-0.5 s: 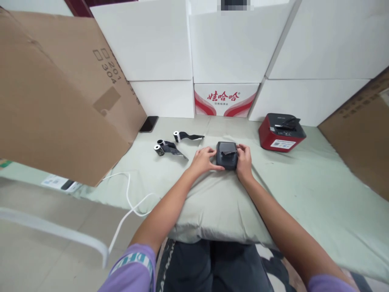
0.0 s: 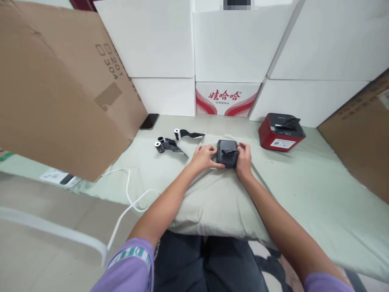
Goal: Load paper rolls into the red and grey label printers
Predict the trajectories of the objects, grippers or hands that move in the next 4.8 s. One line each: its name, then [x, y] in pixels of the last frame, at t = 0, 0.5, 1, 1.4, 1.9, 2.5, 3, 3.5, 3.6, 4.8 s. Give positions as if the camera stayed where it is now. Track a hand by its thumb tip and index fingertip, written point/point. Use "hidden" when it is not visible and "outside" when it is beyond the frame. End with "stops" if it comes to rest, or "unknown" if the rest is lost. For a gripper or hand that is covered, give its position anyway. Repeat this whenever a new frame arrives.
left hand: [224, 167]/[220, 154] [224, 166]/[217, 142] [224, 167]/[218, 142] [223, 167]/[219, 142] [224, 167]/[219, 142] [224, 167]/[218, 150] [224, 167]/[218, 153] [224, 166]/[220, 150] stops
right hand: [239, 147]/[239, 144] [239, 147]/[240, 143] [239, 147]/[240, 143] [239, 147]/[239, 143] [239, 147]/[239, 144] [238, 147]/[238, 144] [238, 146]/[238, 143] [241, 146]/[239, 140] [239, 144]/[238, 137] [225, 142]/[228, 140]

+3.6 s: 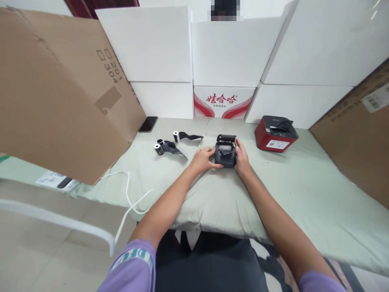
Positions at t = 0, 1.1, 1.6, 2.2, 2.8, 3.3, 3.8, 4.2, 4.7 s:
paper roll with black tail: [226, 150] [225, 146] [226, 129] [181, 127] [178, 139] [181, 141] [180, 140] [183, 143] [183, 143]
paper roll with black tail: [159, 149] [159, 149] [159, 149] [159, 149] [159, 149] [159, 149] [159, 149] [159, 150] [161, 157]
right hand: [237, 145]/[235, 139] [223, 143]/[226, 142] [224, 130]/[226, 126] [177, 128]/[179, 120] [177, 141]/[175, 132] [180, 144]/[180, 138] [177, 136]/[180, 134] [165, 150]/[154, 146] [168, 155]/[159, 154]

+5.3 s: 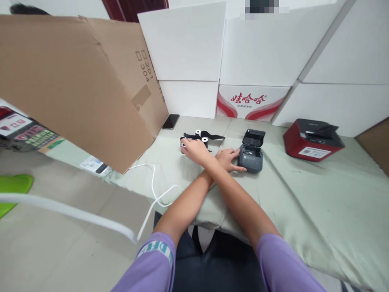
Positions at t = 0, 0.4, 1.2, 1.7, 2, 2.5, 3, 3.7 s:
paper roll with black tail: [184, 148] [259, 136] [251, 149] [250, 149] [250, 149] [251, 149] hidden hidden
left hand: [246, 170]/[240, 151] [241, 167]/[241, 151] [239, 168]/[241, 151] [240, 168]/[242, 151] [240, 167]/[242, 151] [241, 166]/[241, 151] [246, 163]/[250, 160] [247, 175]/[248, 151]
right hand: [183, 147]/[181, 145] [256, 137]/[261, 132] [253, 149]/[255, 146] [256, 147]/[253, 146] [256, 148]/[252, 146] [261, 145]/[262, 139] [257, 147]/[251, 144] [255, 153]/[255, 139]

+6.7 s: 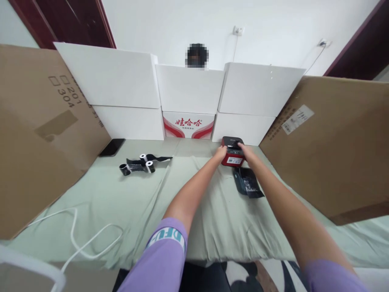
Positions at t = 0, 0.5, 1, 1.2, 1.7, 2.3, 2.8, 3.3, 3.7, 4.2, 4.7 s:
red label printer: [233, 152] [195, 162] [185, 177] stops
thin black paper roll: [125, 170] [125, 170] [125, 170] [125, 170] [125, 170] [125, 170] [125, 170] [124, 168] [138, 162] [185, 171] [187, 170]
paper roll with black tail: hidden hidden hidden hidden [183, 170] [176, 163] [121, 181] stops
left hand: [228, 146]/[230, 147] [184, 164]/[189, 159] unknown

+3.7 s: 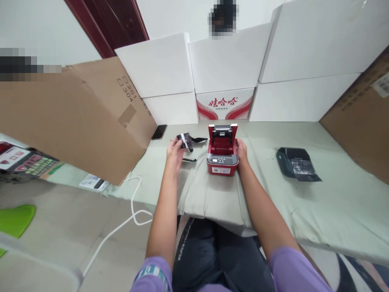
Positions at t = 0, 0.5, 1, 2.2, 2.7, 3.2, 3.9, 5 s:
thin black paper roll: [181, 141] [221, 150] [223, 149] hidden hidden hidden hidden hidden
left hand: [181, 141]/[182, 136] [223, 147]/[227, 146] [224, 145]/[228, 143] [219, 150]/[222, 149] [214, 151]/[212, 136] [214, 152]/[212, 136] [210, 152]/[208, 135] [222, 171]/[211, 141]
right hand: [237, 137]/[234, 139] [238, 136]/[233, 139] [237, 137]/[234, 138] [234, 143]/[234, 142] [232, 146]/[233, 134] [232, 148]/[232, 135] [231, 148]/[228, 139] [226, 169]/[235, 142]

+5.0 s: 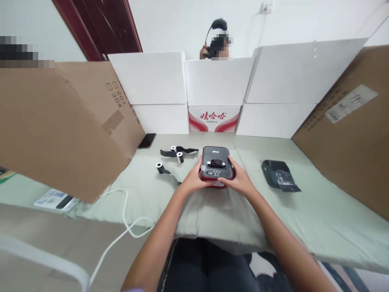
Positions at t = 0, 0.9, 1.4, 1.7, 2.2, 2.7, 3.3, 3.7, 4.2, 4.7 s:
small grey label printer: [278, 174] [278, 174] [270, 174] [225, 168] [221, 171] stops
red label printer: [216, 166] [270, 145] stops
left hand: [216, 184]/[204, 153] [277, 151]/[260, 135] [263, 190]/[258, 158] [221, 184]/[216, 153] [215, 185]/[215, 163] [217, 185]/[215, 168] [216, 184]/[215, 166] stops
right hand: [220, 181]/[227, 154] [278, 148]/[278, 139] [279, 159]/[270, 158] unknown

